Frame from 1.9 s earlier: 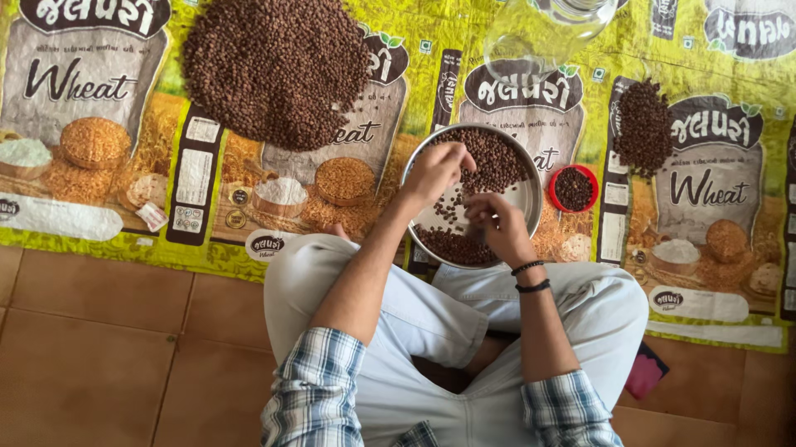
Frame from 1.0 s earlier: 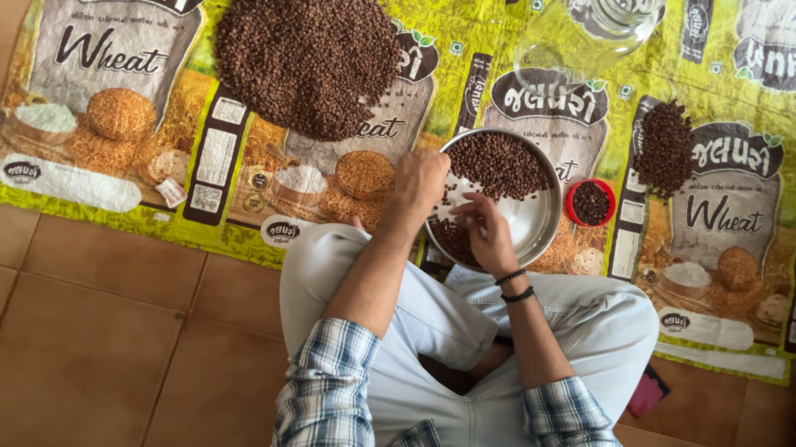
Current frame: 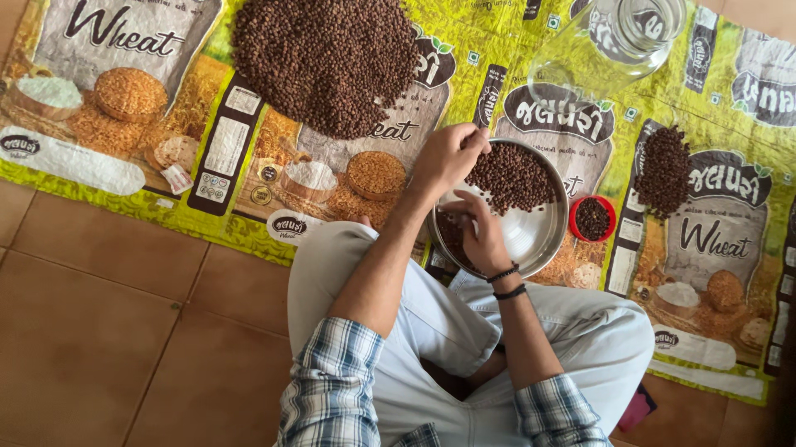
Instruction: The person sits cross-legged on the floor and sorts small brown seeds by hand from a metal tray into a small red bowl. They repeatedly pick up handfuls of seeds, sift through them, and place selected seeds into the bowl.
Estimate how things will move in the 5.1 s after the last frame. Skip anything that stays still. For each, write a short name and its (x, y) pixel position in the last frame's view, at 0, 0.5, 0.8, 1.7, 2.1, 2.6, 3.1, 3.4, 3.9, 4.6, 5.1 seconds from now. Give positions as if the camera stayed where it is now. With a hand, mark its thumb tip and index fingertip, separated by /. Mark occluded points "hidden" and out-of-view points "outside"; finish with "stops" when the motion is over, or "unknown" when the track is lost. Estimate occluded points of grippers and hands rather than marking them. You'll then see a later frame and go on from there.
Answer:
left hand: (483, 135)/(481, 150) (494, 148)/(488, 153) (496, 157)/(491, 158) (490, 170)/(484, 171) (490, 180)/(484, 179) (492, 178)/(485, 178) (497, 165)/(481, 181) (513, 173)/(496, 208) (478, 193)/(480, 189) (478, 192)/(483, 193) (468, 200)/(471, 197)
right hand: (468, 222)/(456, 193) (479, 236)/(456, 217) (485, 235)/(468, 211) (504, 240)/(490, 219) (493, 240)/(483, 222) (470, 236)/(466, 216) (476, 225)/(474, 209) (520, 207)/(527, 192) (514, 225)/(512, 201) (512, 219)/(514, 214) (515, 220)/(514, 215)

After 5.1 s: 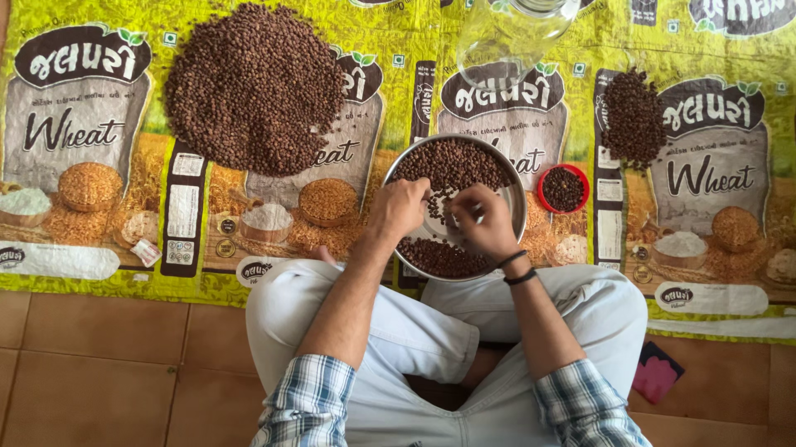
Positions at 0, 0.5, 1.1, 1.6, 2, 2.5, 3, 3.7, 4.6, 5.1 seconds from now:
left hand: (419, 198)/(421, 194) (420, 189)/(426, 190) (422, 196)/(428, 195) (422, 197)/(428, 197) (421, 202)/(427, 200) (422, 203)/(429, 199) (423, 202)/(432, 197) (416, 168)/(418, 186) (423, 188)/(425, 193) (416, 193)/(420, 192)
right hand: (458, 209)/(455, 204) (474, 203)/(470, 197) (460, 208)/(449, 204) (455, 207)/(446, 205) (456, 206)/(455, 198) (451, 209)/(454, 203) (450, 207)/(448, 201) (485, 192)/(480, 187) (462, 202)/(454, 192) (457, 205)/(451, 196)

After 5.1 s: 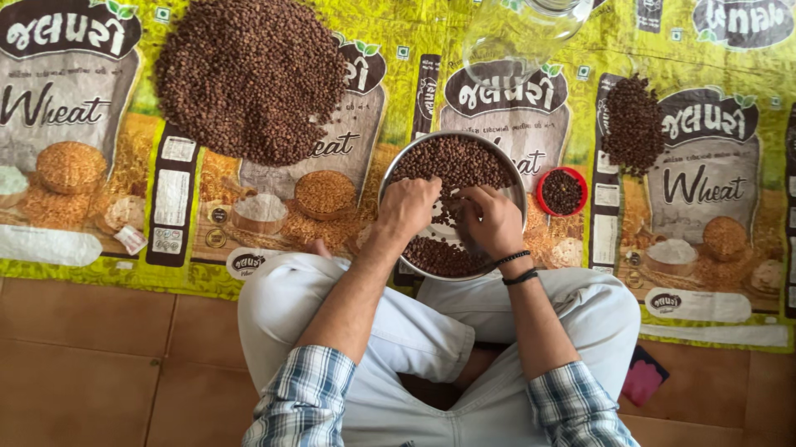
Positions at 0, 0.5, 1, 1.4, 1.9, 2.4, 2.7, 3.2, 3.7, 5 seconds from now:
left hand: (424, 188)/(428, 187) (415, 154)/(421, 173) (432, 182)/(433, 183) (427, 186)/(431, 188) (430, 185)/(439, 177) (433, 186)/(437, 190) (435, 188)/(440, 189) (425, 185)/(431, 185) (429, 150)/(434, 162) (443, 177)/(442, 185)
right hand: (467, 203)/(461, 193) (467, 210)/(469, 207) (470, 197)/(465, 190) (462, 204)/(462, 199) (464, 206)/(464, 200) (483, 194)/(478, 191) (477, 196)/(472, 192) (460, 194)/(459, 188) (446, 184)/(453, 178) (493, 208)/(489, 203)

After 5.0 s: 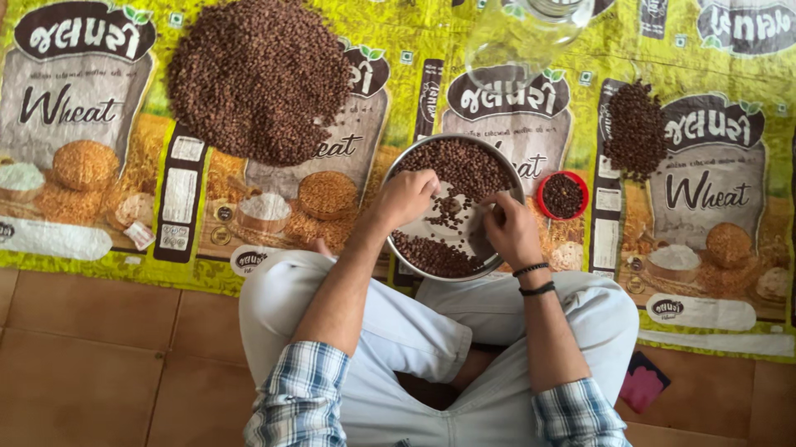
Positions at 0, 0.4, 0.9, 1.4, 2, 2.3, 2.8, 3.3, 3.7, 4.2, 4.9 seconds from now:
left hand: (440, 179)/(439, 187) (435, 205)/(433, 200) (454, 185)/(451, 189) (447, 204)/(442, 204) (437, 197)/(448, 203) (436, 200)/(450, 202) (469, 188)/(459, 210) (463, 161)/(469, 207) (474, 169)/(469, 216) (492, 192)/(491, 214) (491, 188)/(517, 196)
right hand: (487, 210)/(483, 205) (475, 218)/(467, 213) (481, 213)/(477, 208) (481, 215)/(478, 209) (481, 213)/(478, 207) (480, 213)/(478, 206) (499, 201)/(484, 194) (466, 196)/(454, 172) (497, 196)/(496, 187) (481, 201)/(454, 190) (492, 206)/(478, 196)

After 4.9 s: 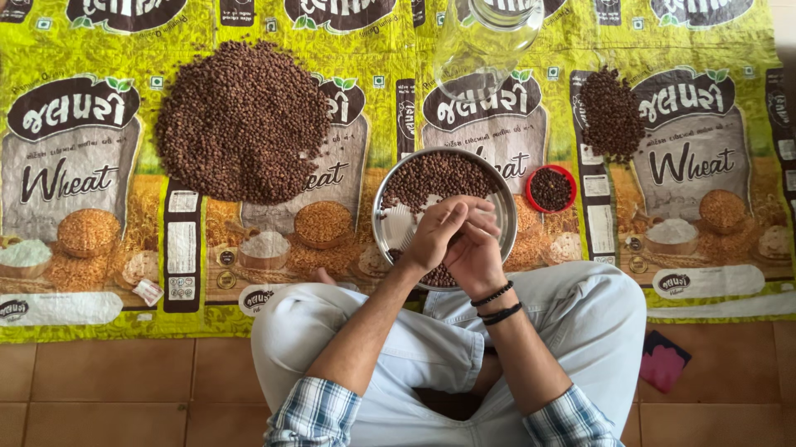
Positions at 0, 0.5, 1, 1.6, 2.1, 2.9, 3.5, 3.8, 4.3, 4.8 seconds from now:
small handful of dark brown seeds: (458, 236) (551, 202) (558, 201) (565, 198) hidden hidden hidden hidden hidden hidden
left hand: (462, 203)/(489, 207) (435, 184)/(454, 189) (445, 197)/(453, 203) (440, 194)/(450, 201) (424, 203)/(423, 201) (407, 230)/(411, 230) (413, 229)/(418, 226) (415, 231)/(418, 225) (415, 232)/(419, 228) (425, 222)/(425, 222)
right hand: (469, 219)/(454, 211) (571, 188)/(552, 180) (569, 187)/(561, 194) (578, 191)/(572, 183) (584, 190)/(581, 181) (468, 251)/(460, 244) (455, 236)/(446, 231) (452, 237)/(440, 233) (449, 237)/(440, 231) (444, 240)/(443, 235)

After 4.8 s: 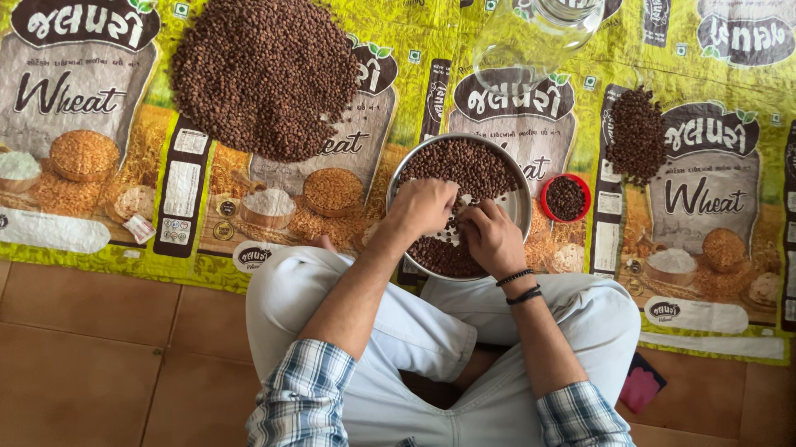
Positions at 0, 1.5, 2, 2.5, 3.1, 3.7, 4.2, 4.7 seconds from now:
left hand: (445, 204)/(445, 203) (444, 204)/(452, 205) (464, 177)/(459, 191) (475, 180)/(471, 231) (432, 207)/(439, 200) (439, 179)/(432, 181) (426, 180)/(423, 182) (425, 180)/(421, 181)
right hand: (465, 224)/(464, 219) (471, 225)/(468, 222) (462, 231)/(463, 228) (492, 219)/(489, 206) (475, 229)/(463, 207) (465, 225)/(452, 199) (435, 226)/(418, 201) (433, 231)/(421, 215)

